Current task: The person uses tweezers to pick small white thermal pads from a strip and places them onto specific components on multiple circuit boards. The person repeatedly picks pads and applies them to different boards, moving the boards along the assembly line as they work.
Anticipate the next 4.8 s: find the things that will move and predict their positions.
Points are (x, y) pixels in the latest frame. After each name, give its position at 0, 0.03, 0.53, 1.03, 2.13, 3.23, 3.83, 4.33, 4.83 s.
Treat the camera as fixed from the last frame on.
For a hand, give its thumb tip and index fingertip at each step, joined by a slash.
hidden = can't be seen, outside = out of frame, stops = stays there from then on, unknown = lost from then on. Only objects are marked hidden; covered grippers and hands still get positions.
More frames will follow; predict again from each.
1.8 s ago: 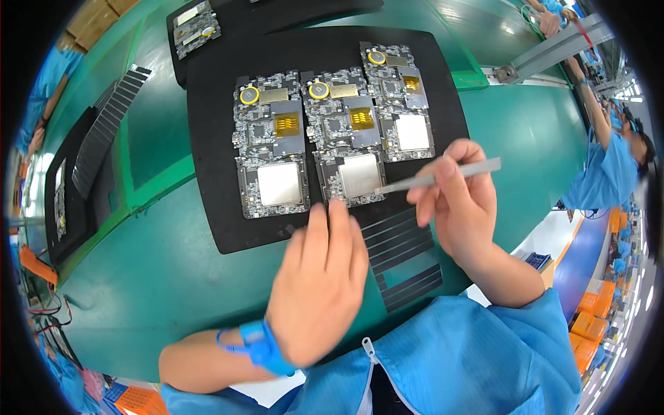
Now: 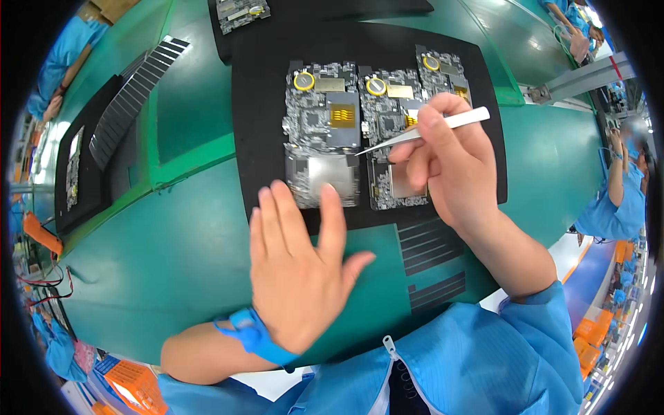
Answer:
metal tweezers: (425, 130) (419, 128) (391, 126) (393, 130) (393, 165) (524, 156) hidden hidden (482, 107)
black foam tray with three circuit boards: (371, 127) (371, 127) (371, 127) (371, 127) (371, 127) (383, 126) (523, 151) (548, 164) (553, 160)
black foam tray with three circuit boards: (306, 12) (306, 12) (306, 12) (306, 12) (306, 12) (306, 12) (306, 12) outside (327, 123)
small dark adhesive pad: (351, 161) (345, 160) (319, 161) (320, 161) (314, 164) hidden hidden hidden hidden
left hand: (349, 248)/(315, 184) (359, 257)/(330, 192) (358, 246)/(337, 192) (357, 242)/(340, 191) (361, 247)/(339, 186) (238, 150)/(256, 142) (499, 151)/(492, 120) (281, 34)/(278, 33) (275, 242)/(277, 233)
right hand: (439, 116)/(431, 116) (423, 106)/(418, 108) (381, 110)/(387, 109) (380, 119)/(385, 112) (365, 167)/(375, 151) (507, 155)/(504, 153) (581, 184)/(584, 183) (546, 141)/(549, 134) (463, 107)/(451, 108)

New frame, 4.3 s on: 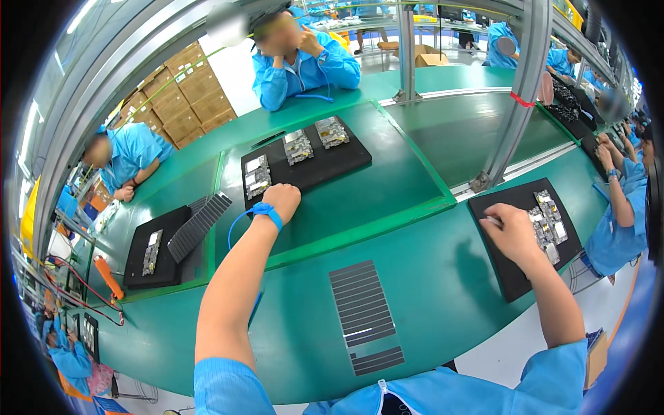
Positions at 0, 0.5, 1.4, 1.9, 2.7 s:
black foam tray with three circuit boards: (304, 159) (303, 257) (324, 295) (470, 282) (521, 228)
left hand: (287, 198)/(286, 196) (274, 321)/(274, 314) (251, 335)/(239, 282) (323, 277)/(352, 259) (316, 286)/(310, 260)
right hand: (487, 222)/(490, 214) (394, 230)/(394, 231) (422, 260)/(391, 277) (542, 298)/(525, 298) (549, 260)/(569, 247)

